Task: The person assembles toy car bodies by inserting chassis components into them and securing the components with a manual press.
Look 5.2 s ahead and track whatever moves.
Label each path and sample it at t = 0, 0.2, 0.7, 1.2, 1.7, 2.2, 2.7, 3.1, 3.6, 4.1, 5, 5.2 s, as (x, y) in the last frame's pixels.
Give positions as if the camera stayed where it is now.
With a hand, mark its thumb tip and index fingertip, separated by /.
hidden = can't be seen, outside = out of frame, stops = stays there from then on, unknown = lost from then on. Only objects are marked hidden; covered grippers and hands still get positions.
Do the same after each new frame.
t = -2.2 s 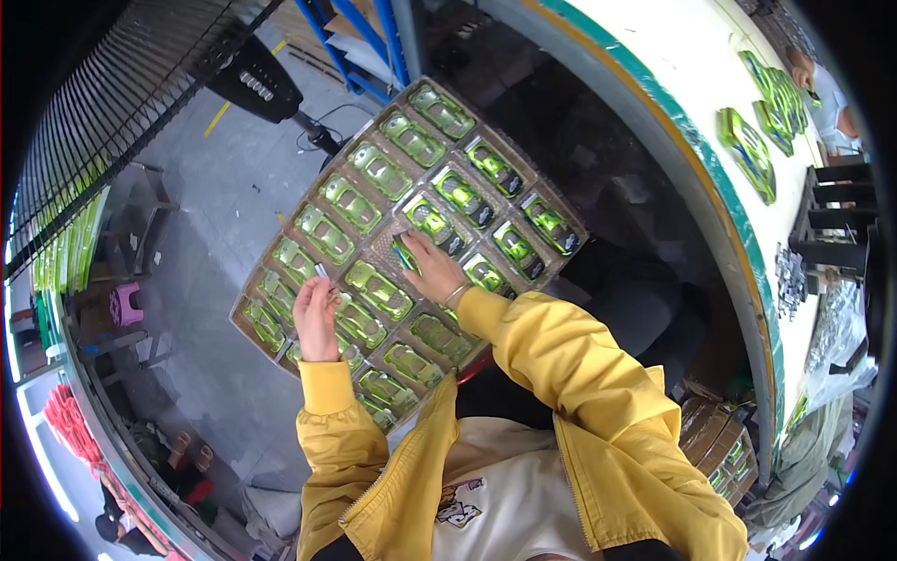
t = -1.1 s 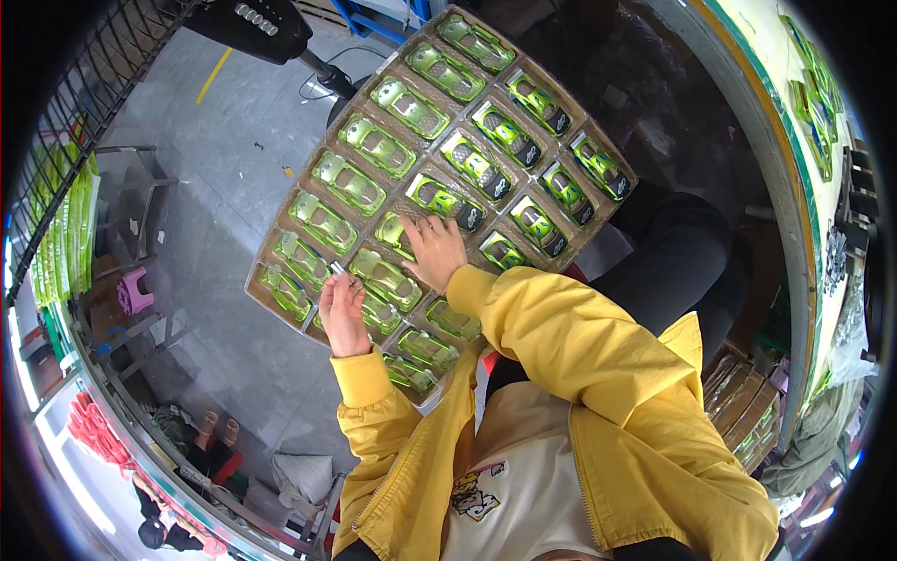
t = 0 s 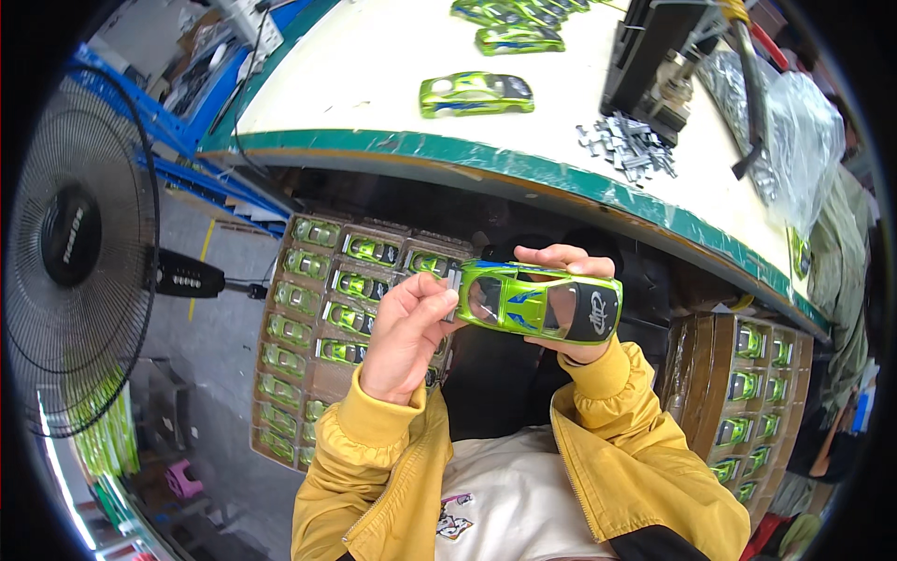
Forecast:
green toy car body: (538, 303) (559, 283) (551, 267) (528, 263) (525, 272) (541, 271) (668, 272) (706, 245) (725, 246) (734, 248) (741, 249) (745, 247)
small silver spoiler piece: (453, 288) (487, 256) (509, 239) (514, 224) (512, 230) hidden hidden hidden hidden hidden hidden hidden
small silver spoiler piece: hidden hidden hidden hidden hidden hidden (580, 133) (578, 125) (582, 127) (569, 132) (566, 121) (565, 120)
left hand: (451, 294)/(437, 298) (485, 265)/(474, 269) (507, 249)/(494, 250) (505, 233)/(497, 233) (497, 242)/(491, 247) (523, 239)/(504, 223) (583, 141)/(577, 123) (573, 127)/(564, 123) (582, 122)/(574, 117) (566, 118)/(561, 110) (572, 123)/(572, 102) (572, 121)/(572, 101)
right hand: (522, 341)/(572, 268) (559, 333)/(618, 253) (568, 305)/(573, 250) (527, 292)/(515, 233) (529, 300)/(521, 235) (536, 299)/(542, 233) (697, 249)/(673, 220) (734, 229)/(723, 203) (753, 228)/(744, 201) (760, 230)/(752, 200) (768, 230)/(758, 199) (768, 226)/(764, 198)

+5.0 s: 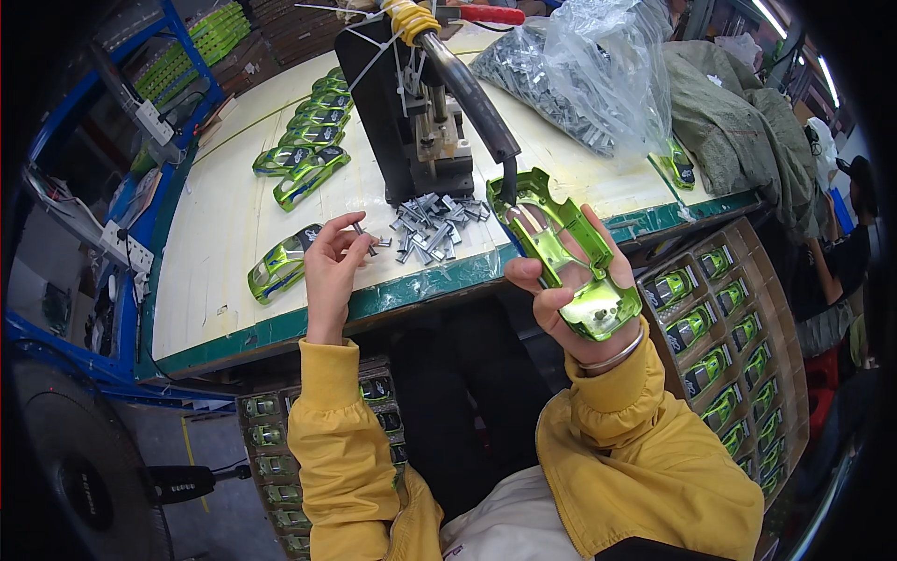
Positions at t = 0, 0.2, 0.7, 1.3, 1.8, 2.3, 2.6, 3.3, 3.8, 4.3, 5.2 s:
green toy car body: (563, 254) (565, 251) (566, 247) (543, 256) (549, 258) (557, 252) (560, 250) (561, 245) (561, 244) (545, 257) (335, 522)
small silver spoiler piece: (366, 237) (364, 238) (363, 237) (366, 238) (364, 237) (365, 239) (370, 238) (370, 241) (370, 241) (356, 231) outside
left hand: (369, 237)/(364, 215) (368, 236)/(363, 214) (368, 240)/(366, 214) (369, 238)/(363, 216) (370, 237)/(364, 216) (370, 242)/(365, 219) (375, 242)/(368, 223) (376, 246)/(370, 229) (375, 245)/(370, 227) (364, 236)/(350, 213) outside
right hand: (588, 209)/(546, 199) (586, 205)/(550, 193) (589, 199)/(543, 189) (559, 208)/(517, 204) (564, 208)/(520, 209) (573, 205)/(528, 198) (575, 202)/(528, 196) (574, 201)/(528, 196) (573, 203)/(526, 196) (559, 216)/(513, 208) (359, 522)/(334, 510)

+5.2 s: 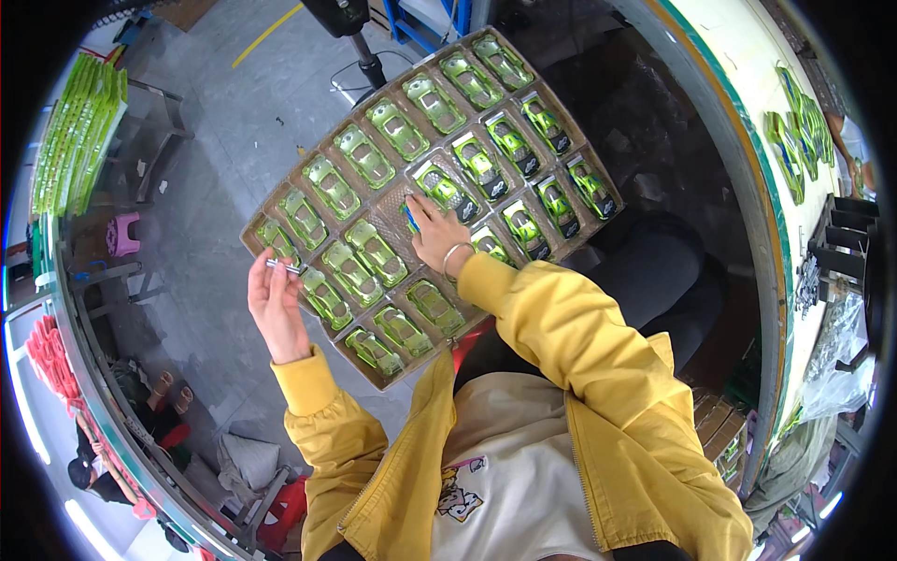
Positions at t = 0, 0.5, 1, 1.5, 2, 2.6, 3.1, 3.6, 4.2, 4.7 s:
green toy car body: (416, 216) (399, 210) (408, 220) (408, 220) hidden hidden hidden hidden hidden hidden
green toy car body: hidden hidden (460, 271) (462, 269) (661, 326) (719, 322) (733, 321) (734, 325) (724, 282) (729, 287)
small silver spoiler piece: (283, 265) (306, 266) (334, 256) (401, 258) (686, 266) (756, 279) (760, 270) (749, 266) (741, 256) (734, 247)
left hand: (277, 266)/(269, 248) (301, 266)/(294, 250) (330, 256)/(324, 238) (397, 256)/(397, 240) (679, 265)/(678, 254) (758, 279)/(746, 277) (761, 270)/(753, 266) (751, 267)/(745, 257) (725, 238)/(717, 233) (726, 242)/(720, 235)
right hand: (416, 239)/(412, 200) (408, 240)/(398, 205) (456, 286)/(477, 253) (454, 299)/(466, 240) (704, 306)/(646, 260) (745, 310)/(725, 279) (759, 310)/(739, 275) (763, 317)/(740, 271) (702, 305)/(753, 257) (705, 305)/(763, 261)

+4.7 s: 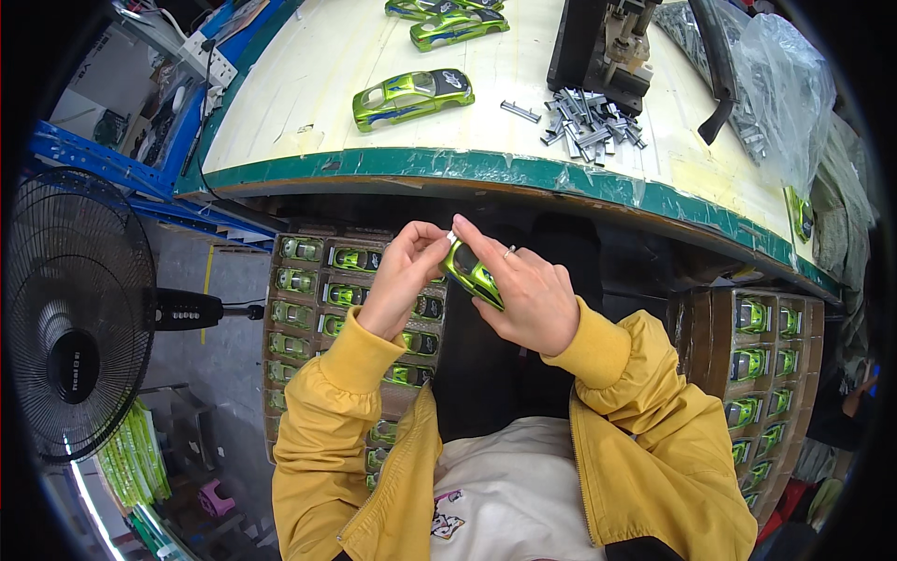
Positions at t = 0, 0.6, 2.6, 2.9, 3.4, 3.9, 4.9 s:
green toy car body: (474, 273) (487, 270) (709, 223) (711, 223) (711, 223) (708, 221) (699, 218)
small silver spoiler piece: (520, 111) (520, 111) (481, 98) (485, 97) (486, 98) (486, 99) (482, 88)
left hand: (447, 239)/(444, 236) (461, 234)/(447, 218) (480, 99)/(496, 84) (480, 98)/(499, 82) (481, 101)/(499, 86) (482, 103)/(500, 87) (490, 98)/(493, 83)
right hand: (489, 301)/(465, 218) (493, 291)/(472, 229) (738, 194)/(735, 167) stops

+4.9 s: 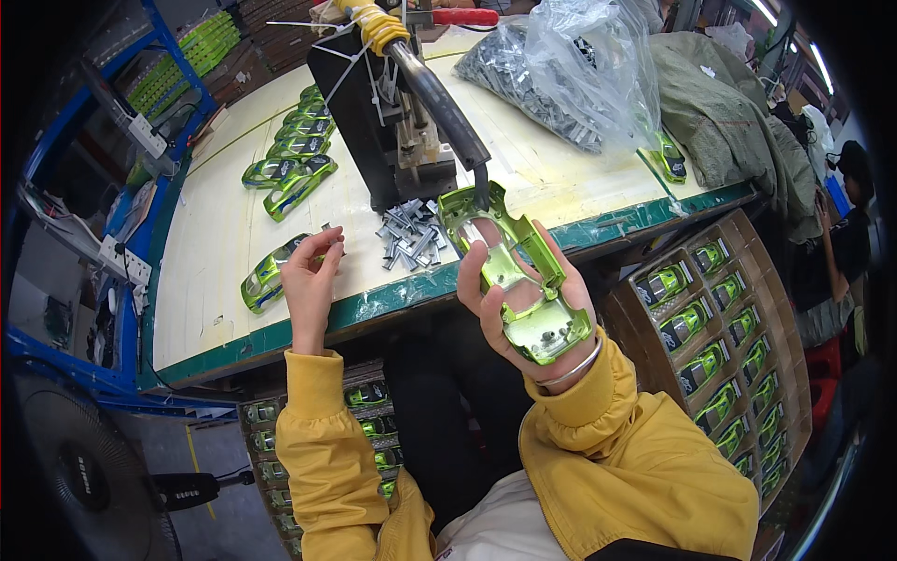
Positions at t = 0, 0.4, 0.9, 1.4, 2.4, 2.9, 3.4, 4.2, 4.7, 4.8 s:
green toy car body: (517, 271) (512, 273) (513, 272) (516, 272) (513, 293) (360, 493) (397, 513) stops
green toy car body: hidden hidden hidden hidden hidden (412, 534) (412, 534) (407, 534) (409, 539) (392, 547)
small silver spoiler piece: (332, 236) (338, 245) (338, 244) (340, 246) (335, 246) (239, 522) outside outside outside outside
left hand: (338, 245)/(337, 229) (335, 242)/(337, 229) (339, 245)/(330, 226) (341, 247)/(333, 228) (336, 249)/(327, 231) (242, 527)/(228, 515) outside outside outside outside

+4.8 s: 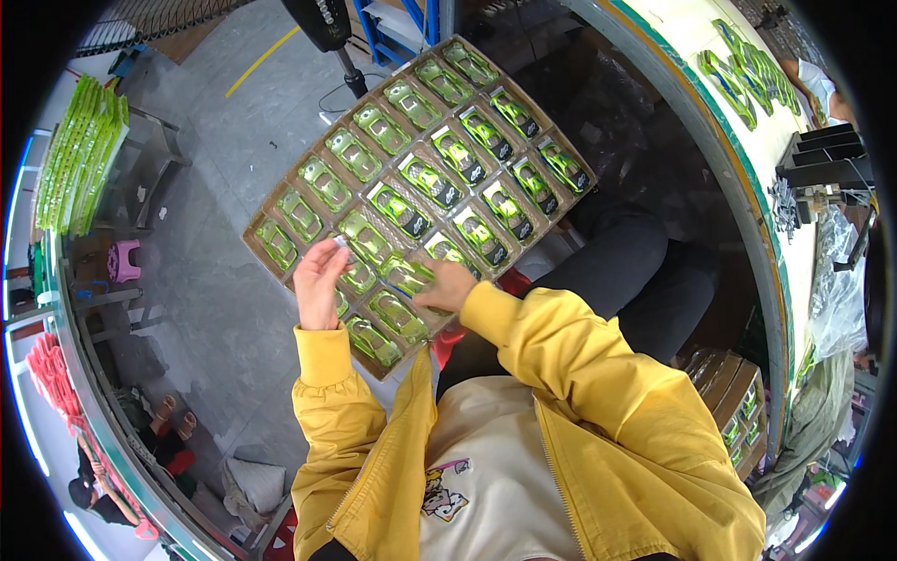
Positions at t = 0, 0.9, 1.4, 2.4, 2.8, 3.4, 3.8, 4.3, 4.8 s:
green toy car body: (408, 275) (693, 269) (744, 262) (787, 303) (807, 303) (820, 305) stops
small silver spoiler piece: (341, 244) (695, 204) (710, 217) hidden hidden hidden hidden hidden hidden
small silver spoiler piece: hidden hidden hidden hidden hidden (763, 173) (772, 164) stops
left hand: (343, 250)/(341, 236) (692, 207)/(684, 195) (710, 222)/(705, 208) (765, 162)/(759, 154) (758, 162)/(755, 156) (760, 175)/(762, 171) (776, 153)/(772, 151) stops
right hand: (421, 299)/(430, 271) (698, 265)/(670, 250) (699, 291)/(756, 235) (792, 303)/(799, 280) (811, 305)/(823, 289) (823, 308)/(836, 296) (825, 309)/(839, 297) unknown

